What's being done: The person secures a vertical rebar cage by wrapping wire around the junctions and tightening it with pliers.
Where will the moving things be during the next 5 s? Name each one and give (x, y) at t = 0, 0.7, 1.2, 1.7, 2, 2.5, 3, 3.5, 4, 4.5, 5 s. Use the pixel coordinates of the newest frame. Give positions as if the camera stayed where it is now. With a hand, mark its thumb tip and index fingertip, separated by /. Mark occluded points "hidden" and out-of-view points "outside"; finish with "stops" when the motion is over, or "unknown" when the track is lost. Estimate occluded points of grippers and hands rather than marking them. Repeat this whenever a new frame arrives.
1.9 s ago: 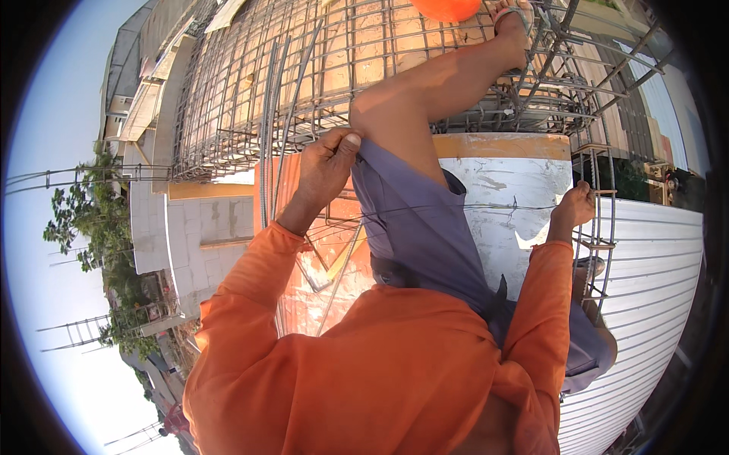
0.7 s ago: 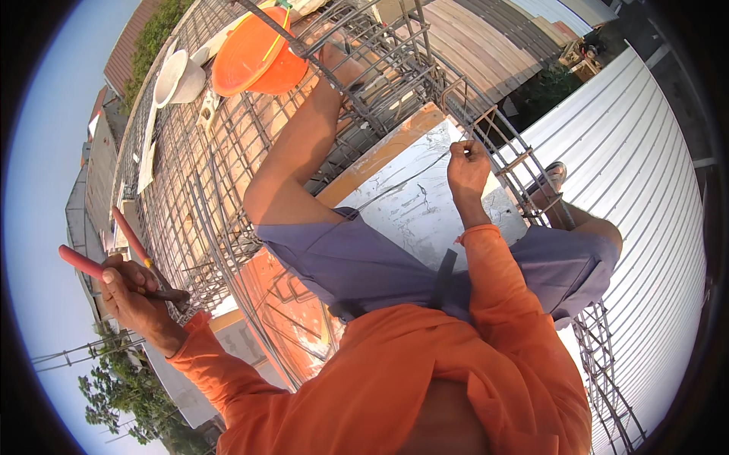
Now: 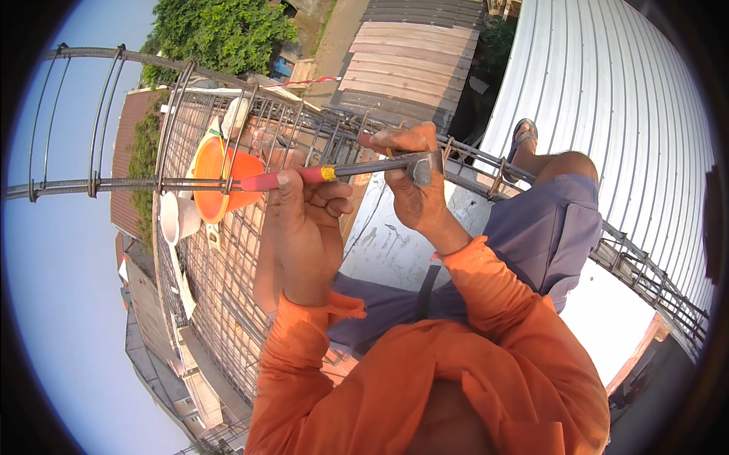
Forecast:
red-handled pliers: (333, 173) (388, 178) (344, 180) (348, 179) (352, 180) (357, 181) (376, 202) (365, 188) (369, 192) (391, 200) (399, 197)
thin tie wire: (370, 218) (373, 221) (374, 222) (371, 225) (369, 226) (370, 219) (358, 249) hidden hidden hidden hidden
left hand: (281, 174)/(305, 166) (402, 210)/(395, 194) (329, 207)/(328, 199) (331, 206)/(329, 192) (333, 207)/(330, 191) (340, 199)/(334, 189) (376, 224)/(377, 222) (349, 206)/(338, 192) (352, 211)/(349, 207) (393, 220)/(387, 218) (406, 221)/(401, 219)
right hand: (381, 168)/(383, 136) (399, 145)/(385, 146) (395, 176)/(397, 178) (389, 174)/(386, 179) (388, 175)/(386, 181) (387, 176)/(384, 183) (385, 174)/(372, 173) (366, 168)/(366, 171) (369, 173)/(368, 176) (384, 179)/(387, 182) (384, 189)/(389, 188)

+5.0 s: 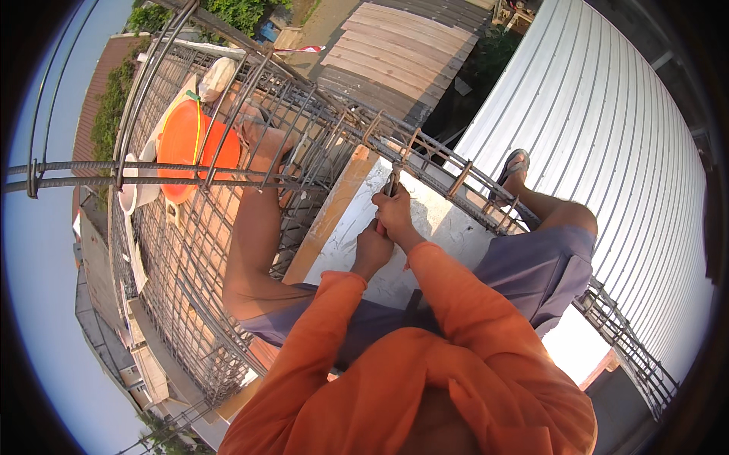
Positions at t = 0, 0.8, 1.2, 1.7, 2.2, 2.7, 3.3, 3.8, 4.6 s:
red-handled pliers: (386, 205) (372, 203) (385, 208) (379, 213) (384, 227) (375, 220) (376, 223) (358, 243) (357, 227)
thin tie wire: hidden hidden hidden hidden hidden hidden hidden (406, 214) (406, 229)
left hand: (390, 231)/(384, 227) (357, 237)/(347, 232) (380, 255)/(369, 246) (370, 254)/(356, 242) (367, 275)/(367, 284) (370, 252)/(351, 239) (402, 260)/(402, 247) (394, 269)/(399, 250) (402, 237)/(404, 241)
right hand: (373, 195)/(378, 194) (367, 182)/(366, 185) (371, 183)/(373, 189) (373, 184)/(373, 190) (378, 184)/(377, 194) (372, 187)/(372, 192) (393, 187)/(393, 199) (405, 206)/(399, 215) (412, 207)/(405, 209)

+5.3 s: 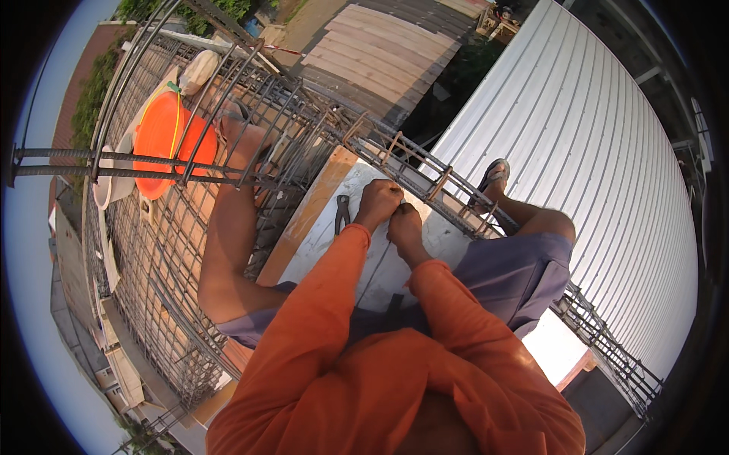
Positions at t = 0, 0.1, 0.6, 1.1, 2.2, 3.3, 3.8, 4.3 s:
thin tie wire: (385, 245) (384, 245) (385, 250) (381, 244) (382, 239) (401, 238) (400, 235) (390, 237)
left hand: (401, 190)/(400, 190) (398, 188)/(396, 187) (394, 186)/(391, 187) (382, 180)/(384, 155) (386, 184)/(400, 167) (389, 151)/(394, 161) (388, 165)/(388, 163) (385, 173)/(385, 168)
right hand: (389, 213)/(389, 215) (394, 210)/(393, 214) (397, 210)/(395, 214) (394, 194)/(392, 195) (395, 190)/(392, 192) (407, 183)/(406, 189) (409, 186)/(410, 186) (393, 189)/(392, 187)

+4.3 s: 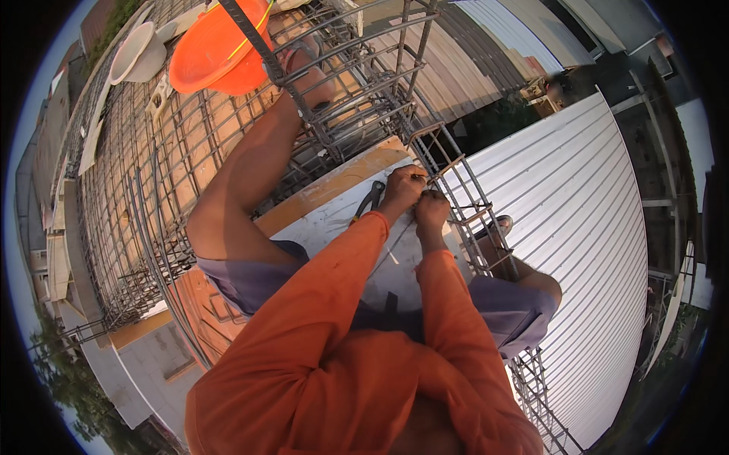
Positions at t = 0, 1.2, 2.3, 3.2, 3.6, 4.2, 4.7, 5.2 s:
red-handled pliers: (363, 209) (363, 209) (363, 209) (363, 209) (371, 218) (360, 206) (380, 194) (391, 199)
thin tie wire: (399, 239) (383, 240) (405, 194) (372, 234) (380, 229) (379, 234) stops
left hand: (424, 180)/(425, 176) (417, 178)/(420, 175) (407, 185)/(411, 183) (406, 190)/(400, 195) (380, 214)/(366, 206) (346, 223)/(344, 209) (365, 203)/(360, 198) (373, 211)/(370, 203)
right hand: (420, 197)/(419, 195) (416, 190)/(409, 190) (411, 184)/(404, 185) (406, 178)/(404, 187) (405, 182)/(406, 185) (411, 186)/(409, 189) (410, 186)/(405, 187) (406, 188)/(403, 189)

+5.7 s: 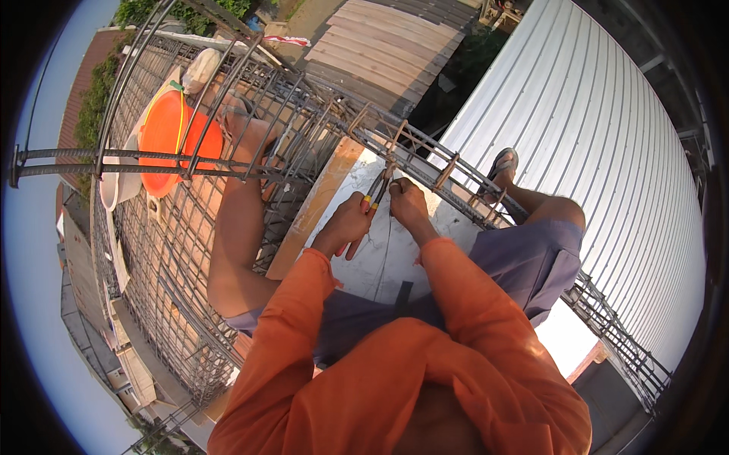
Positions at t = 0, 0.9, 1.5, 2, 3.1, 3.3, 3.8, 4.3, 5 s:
red-handled pliers: (370, 205) (375, 176) (367, 187) (368, 190) (384, 171) (362, 183) (320, 215) (318, 222) (345, 222)
thin tie wire: (388, 239) hidden hidden hidden hidden (356, 251) (356, 251) (346, 263) (332, 281)
left hand: (371, 211)/(363, 210) (347, 229)/(333, 215) (366, 239)/(347, 225) (369, 242)/(374, 240) (348, 224)/(336, 212) (348, 225)/(340, 216) (372, 242)/(372, 239) (376, 244)/(379, 247) (376, 249)/(374, 258)
right hand: (393, 185)/(394, 185) (360, 179)/(355, 187) (374, 175)/(369, 181) (382, 176)/(365, 178) (366, 177)/(363, 182) (373, 172)/(365, 180) (379, 174)/(375, 183) (383, 176)/(370, 180) (378, 179)/(371, 187)

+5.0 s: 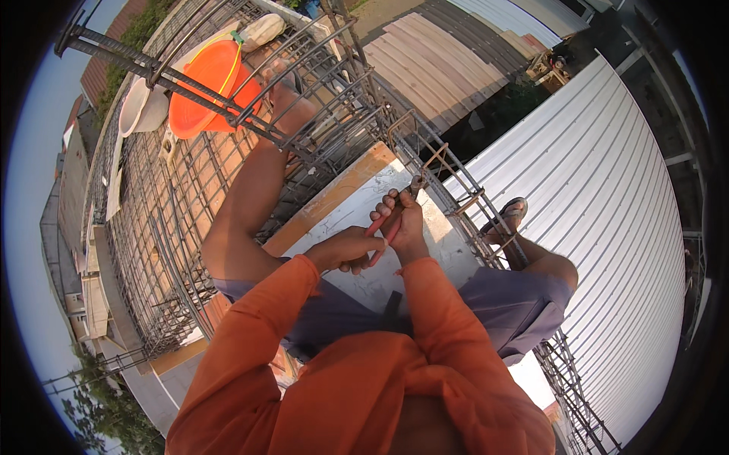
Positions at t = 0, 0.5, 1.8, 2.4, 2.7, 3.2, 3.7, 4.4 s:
red-handled pliers: (394, 214) (392, 207) (394, 216) (397, 217) (400, 218) (391, 211) (394, 213) (362, 249)
thin tie wire: (330, 271) (329, 239) (397, 237) (410, 212) (419, 211) (399, 245) (418, 225) (424, 267)
left hand: (383, 253)/(377, 262) (294, 261)/(294, 260) (379, 257)/(380, 239) (382, 258)/(386, 231) (396, 255)/(398, 252) (376, 247)/(376, 237) (377, 245)/(383, 228) (337, 256)/(351, 242)
right hand: (404, 190)/(395, 195) (408, 185)/(404, 187) (407, 206)/(402, 212) (411, 211)/(409, 214) (410, 219)/(413, 222) (411, 223)/(414, 222) (416, 220)/(412, 222) (456, 233)/(444, 236)

